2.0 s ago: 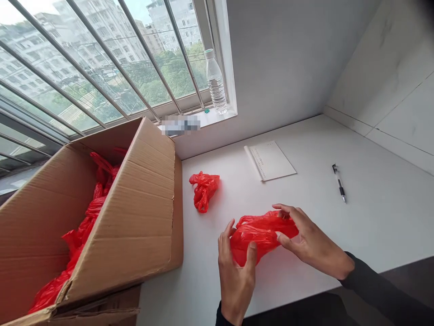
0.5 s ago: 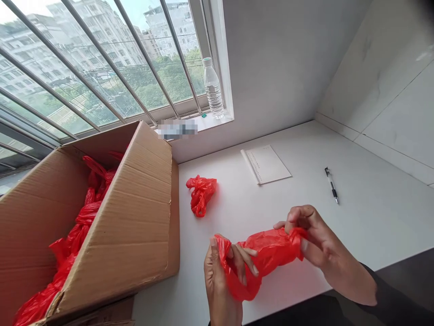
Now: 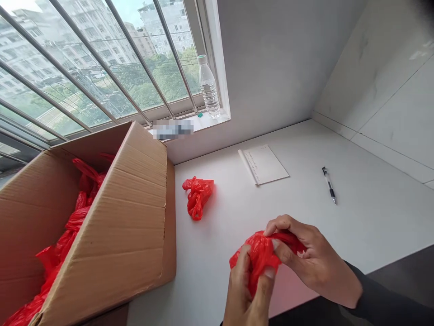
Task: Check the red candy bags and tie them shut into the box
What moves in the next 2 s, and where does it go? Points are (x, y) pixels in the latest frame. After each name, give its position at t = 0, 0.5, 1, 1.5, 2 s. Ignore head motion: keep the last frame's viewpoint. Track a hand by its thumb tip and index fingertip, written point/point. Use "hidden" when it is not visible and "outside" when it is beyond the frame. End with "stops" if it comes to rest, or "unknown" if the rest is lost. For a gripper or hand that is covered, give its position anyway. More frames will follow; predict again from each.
red plastic candy bag: (261, 255) (268, 254) (269, 263) (265, 260) (267, 260)
left hand: (260, 262)/(265, 263) (258, 252)/(254, 234) (272, 258)/(277, 267) (281, 261)/(273, 270) (251, 252)/(262, 247)
right hand: (271, 242)/(266, 244) (287, 232)/(286, 246) (276, 268)/(263, 245) (272, 276)/(255, 241) (263, 238)/(248, 232)

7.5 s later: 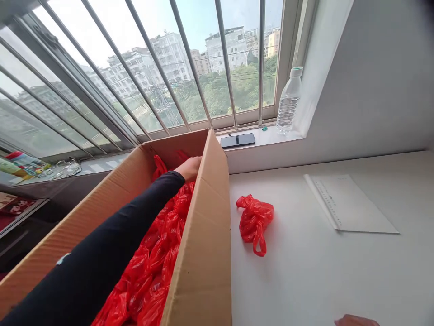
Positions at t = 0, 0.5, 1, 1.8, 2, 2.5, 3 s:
red plastic candy bag: (255, 220) (255, 220) (273, 232) outside outside outside outside

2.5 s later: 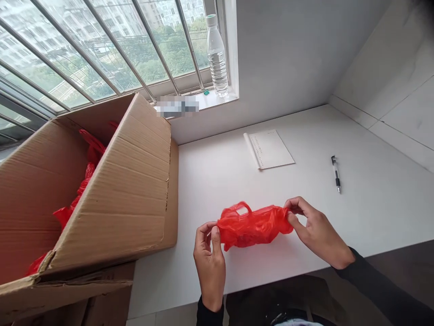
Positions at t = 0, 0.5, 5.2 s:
red plastic candy bag: (254, 226) (264, 225) (258, 238)
right hand: (286, 211)/(283, 209) (296, 205)/(296, 213) (243, 235)/(241, 242)

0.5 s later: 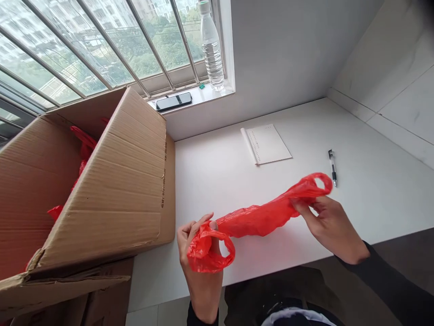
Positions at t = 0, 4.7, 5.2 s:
red plastic candy bag: (259, 220) (254, 233) (254, 235)
right hand: (291, 200)/(290, 208) (239, 230)/(237, 237) (247, 215)/(242, 216)

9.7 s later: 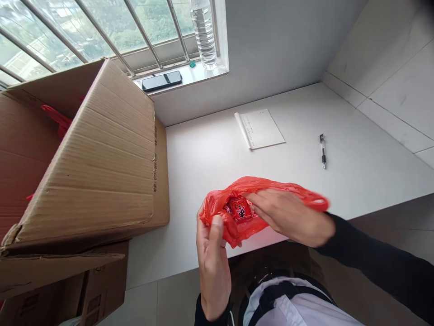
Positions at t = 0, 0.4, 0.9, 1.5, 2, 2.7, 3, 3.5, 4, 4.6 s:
red plastic candy bag: (244, 210) (249, 207) (263, 213) (260, 230) (263, 231) (248, 218) (249, 223) (253, 215) (241, 211) (247, 206)
left hand: (217, 216)/(220, 207) (222, 226)/(207, 204) (210, 223)/(215, 194) (240, 222)/(212, 186) (230, 205)/(245, 222) (261, 211)/(259, 202) (249, 196)/(248, 210) (255, 185)/(263, 207) (241, 183)/(245, 201) (224, 192)/(236, 182)
right hand: (254, 207)/(245, 206) (297, 200)/(290, 182) (313, 194)/(298, 176) (258, 225)/(242, 217) (256, 205)/(240, 178) (239, 203)/(226, 200) (243, 193)/(221, 185) (242, 177)/(217, 164) (248, 192)/(243, 197) (238, 188)/(233, 196)

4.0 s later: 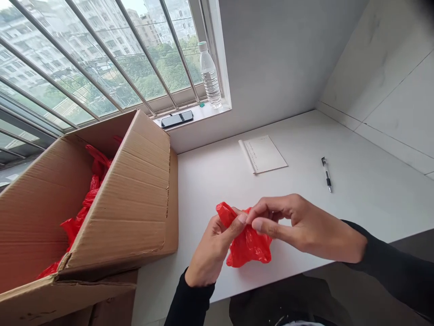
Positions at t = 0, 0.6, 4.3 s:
red plastic candy bag: (248, 241) (255, 234) (117, 163)
left hand: (247, 214)/(251, 231) (233, 219)/(244, 211) (118, 168)/(108, 160)
right hand: (253, 223)/(249, 227) (246, 216)/(241, 224) (199, 277)/(200, 287)

